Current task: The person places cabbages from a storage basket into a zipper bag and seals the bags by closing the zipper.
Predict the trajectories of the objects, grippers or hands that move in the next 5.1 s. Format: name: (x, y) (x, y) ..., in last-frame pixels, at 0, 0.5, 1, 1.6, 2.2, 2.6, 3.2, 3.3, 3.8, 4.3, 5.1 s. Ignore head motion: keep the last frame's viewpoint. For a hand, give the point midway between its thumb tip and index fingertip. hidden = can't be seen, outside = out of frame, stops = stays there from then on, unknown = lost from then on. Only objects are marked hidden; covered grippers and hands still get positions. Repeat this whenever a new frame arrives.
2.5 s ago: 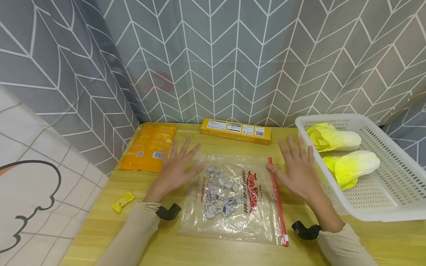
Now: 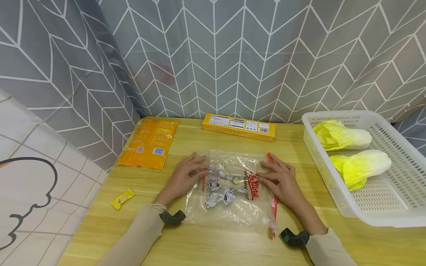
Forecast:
clear Toy Story zipper bag with red zip: (231, 189) (232, 187) (236, 183) (242, 164) (237, 163) (237, 163) (232, 162) (232, 162) (229, 159) (221, 156) (217, 154)
left hand: (206, 171) (206, 168) (205, 164) (205, 163) (205, 170) (203, 167) (191, 162) (193, 162) (208, 171) (198, 168) (205, 168)
right hand: (257, 179) (260, 175) (265, 169) (270, 160) (265, 161) (262, 164) (258, 168) (257, 169) (254, 168) (254, 169) (249, 175)

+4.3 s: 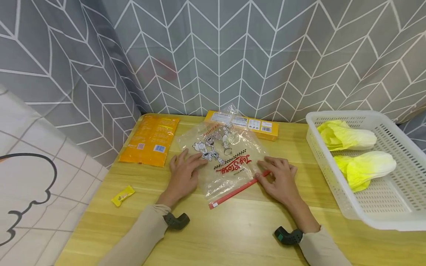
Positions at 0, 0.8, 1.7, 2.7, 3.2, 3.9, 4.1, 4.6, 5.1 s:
clear Toy Story zipper bag with red zip: (223, 155) (218, 152) (211, 149) (213, 145) (215, 145) (216, 142) (216, 141) (216, 142) (213, 141)
left hand: (200, 166) (207, 167) (199, 165) (210, 178) (214, 178) (212, 176) stops
right hand: (256, 169) (251, 175) (250, 175) (253, 168) (245, 175) (245, 171) (247, 169) (247, 170) (249, 167)

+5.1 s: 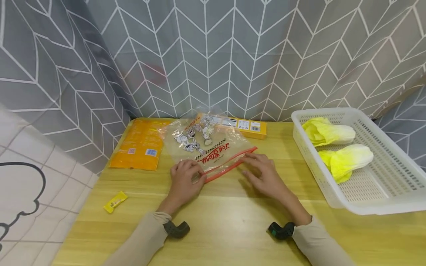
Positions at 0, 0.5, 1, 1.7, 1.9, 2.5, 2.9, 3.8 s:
right hand: (240, 166) (255, 152) (284, 136) (325, 135) (332, 139) (349, 153) (348, 155) (351, 158)

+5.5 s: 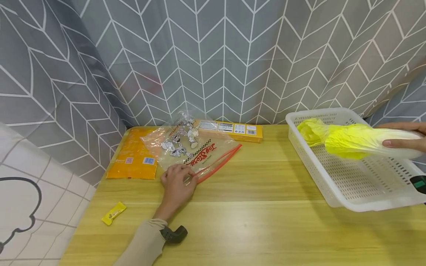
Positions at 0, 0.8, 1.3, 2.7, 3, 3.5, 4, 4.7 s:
yellow and white napa cabbage: (370, 142) (305, 123) (268, 131) (229, 161) (224, 159) (218, 166) (220, 162) (216, 160)
left hand: (194, 178) (192, 178) (192, 177) (190, 173) (191, 174) (184, 170) stops
right hand: (376, 130) (316, 120) (275, 129) (237, 157) (232, 157) (224, 169) (228, 159) (222, 160)

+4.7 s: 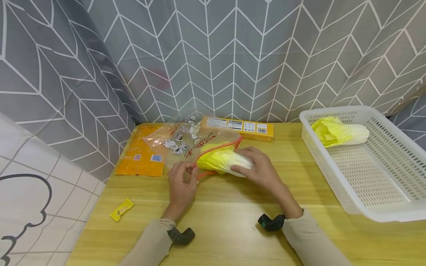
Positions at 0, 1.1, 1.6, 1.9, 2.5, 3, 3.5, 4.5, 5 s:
clear Toy Story zipper bag with red zip: (194, 142) (195, 138) (197, 137) (197, 130) (198, 133) (196, 134) (194, 133) stops
yellow and white napa cabbage: (224, 160) (221, 157) (223, 150) (226, 139) (215, 147) (207, 149) (199, 146) (192, 148) (193, 148)
left hand: (195, 169) (202, 173) stops
right hand: (231, 160) (231, 164) (233, 158) (237, 150) (226, 158) (219, 158) (209, 160) stops

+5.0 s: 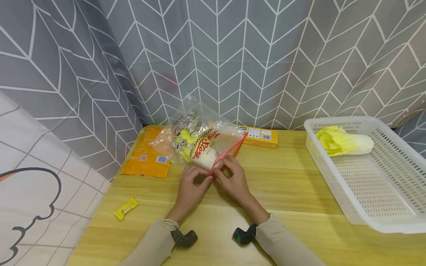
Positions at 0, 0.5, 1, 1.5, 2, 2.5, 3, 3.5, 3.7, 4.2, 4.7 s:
yellow and white napa cabbage: (344, 142) (344, 142) (344, 142) (344, 142) (344, 142) (344, 141) (344, 141) (347, 149) (347, 149) (348, 148) (360, 142)
right hand: (212, 164) (223, 163) (248, 149) (296, 127) (338, 128) (353, 141) (351, 141) (350, 147) (351, 149) (354, 148) (373, 140)

